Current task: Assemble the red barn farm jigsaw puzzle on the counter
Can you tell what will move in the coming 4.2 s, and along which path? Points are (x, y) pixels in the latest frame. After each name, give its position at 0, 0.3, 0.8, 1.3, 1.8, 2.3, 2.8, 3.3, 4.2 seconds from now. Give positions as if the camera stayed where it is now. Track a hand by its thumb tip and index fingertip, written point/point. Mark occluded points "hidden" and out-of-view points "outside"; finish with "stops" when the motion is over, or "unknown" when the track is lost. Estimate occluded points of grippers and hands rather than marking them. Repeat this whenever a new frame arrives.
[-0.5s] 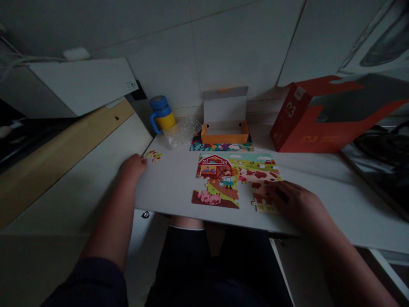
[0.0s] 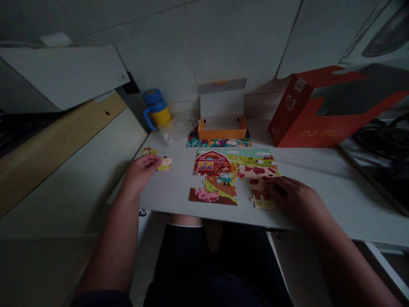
cream and green puzzle piece: (164, 163) (199, 182) stops
green and brown edge puzzle piece: (149, 153) (149, 153) (149, 153) (149, 153) (149, 153) (150, 152) (144, 153) (148, 155) (248, 203)
left hand: (163, 161)/(160, 161) (196, 180)/(194, 179) (195, 181)/(195, 179) (197, 187)/(204, 178) (176, 166)/(176, 161) (157, 154)/(152, 150) (152, 155)/(147, 152) (155, 157)/(153, 154) (246, 234)/(252, 238)
right hand: (268, 188)/(265, 184) (269, 188)/(265, 184) (269, 188)/(266, 184) (268, 188)/(265, 184) (270, 188)/(266, 184) (269, 187)/(264, 183) (270, 187)/(265, 183) (269, 187)/(265, 183) (253, 202)/(252, 199)

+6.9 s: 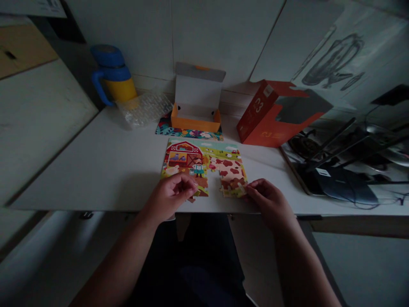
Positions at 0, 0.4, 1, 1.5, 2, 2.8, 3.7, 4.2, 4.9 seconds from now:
green and brown edge puzzle piece: (240, 191) (224, 192) (211, 190) (210, 191) (208, 191) (208, 191) hidden hidden hidden
cow-patterned puzzle piece: (193, 195) (194, 196) (194, 196) (195, 192) (194, 196) (213, 175) (212, 175) (212, 175) hidden
left hand: (196, 190)/(193, 192) (196, 190)/(192, 191) (195, 190)/(193, 191) (196, 190)/(193, 189) (196, 187)/(190, 185) (197, 188)/(196, 187) (210, 201)/(211, 197) (209, 201)/(210, 194) (215, 202)/(211, 180)
right hand: (247, 185)/(251, 189) (231, 190)/(238, 193) (218, 189)/(224, 191) (218, 190)/(218, 187) (217, 190)/(217, 188) (220, 172)/(219, 175) (219, 171)/(214, 169) (212, 177)/(211, 168) (212, 176)/(209, 165)

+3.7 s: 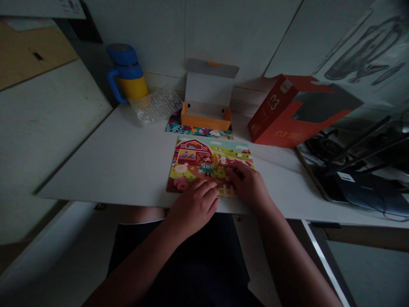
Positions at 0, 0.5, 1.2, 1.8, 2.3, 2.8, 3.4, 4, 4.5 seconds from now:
red barn farm jigsaw puzzle: (213, 165) (213, 165) (213, 165) (213, 165) (212, 166) (212, 164) (211, 165) (175, 172) (146, 173)
left hand: (218, 200)/(220, 196) (217, 200)/(219, 193) (224, 202)/(220, 180) (216, 184)/(211, 164) (212, 168)/(203, 149) (213, 159)/(203, 143) (208, 162)/(200, 146) (165, 165)/(167, 150) (135, 158)/(143, 152)
right hand: (228, 171)/(224, 168) (222, 176)/(220, 167) (221, 175)/(218, 164) (220, 172)/(221, 157) (217, 163)/(224, 150) (216, 156)/(224, 145) (212, 160)/(222, 148) (167, 176)/(181, 158) (140, 199)/(141, 184)

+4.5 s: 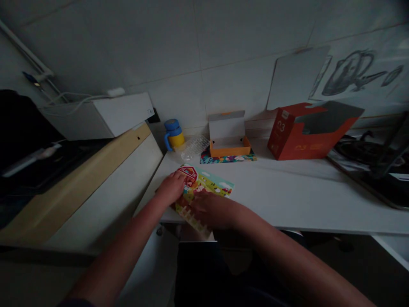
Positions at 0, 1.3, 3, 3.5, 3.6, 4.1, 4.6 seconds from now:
red barn farm jigsaw puzzle: (196, 194) (184, 183) (173, 174) stops
clear plastic bag: hidden hidden hidden hidden hidden (335, 82) (291, 86)
stack of colorful puzzle pieces: hidden hidden hidden hidden hidden (327, 97) (285, 104)
left hand: (186, 185)/(189, 180) (187, 216)/(194, 195) (169, 184)/(166, 177) (169, 185)/(165, 176) (168, 184)/(165, 176) (168, 184)/(166, 177) (188, 175)/(189, 172)
right hand: (196, 213)/(193, 203) (201, 190)/(205, 182) unknown

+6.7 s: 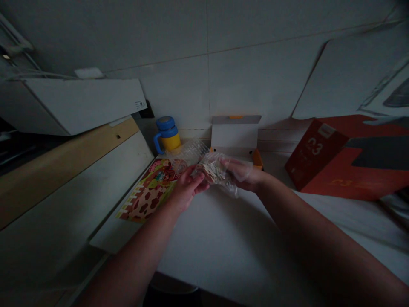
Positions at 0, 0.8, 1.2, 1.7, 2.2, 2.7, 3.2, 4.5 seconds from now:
clear plastic bag: (220, 172) (205, 183) (186, 168) (161, 132) (184, 146) (189, 145) stops
stack of colorful puzzle pieces: (210, 171) (205, 186) (210, 179) (217, 179) (213, 186) (213, 185) (208, 183) (203, 187)
left hand: (204, 174)/(200, 169) (193, 167)/(190, 167) (163, 158)/(165, 159) (169, 157)/(172, 155) (173, 158)/(165, 158) (179, 161)/(180, 161) (204, 175)/(204, 171) (195, 167)/(198, 168)

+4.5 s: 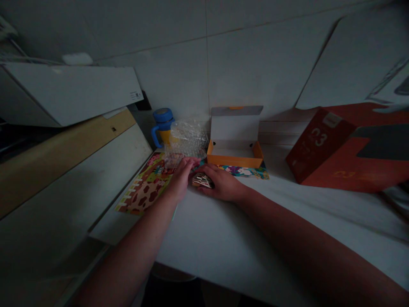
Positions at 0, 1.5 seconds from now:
left hand: (193, 159)/(196, 161) (208, 172)/(206, 166)

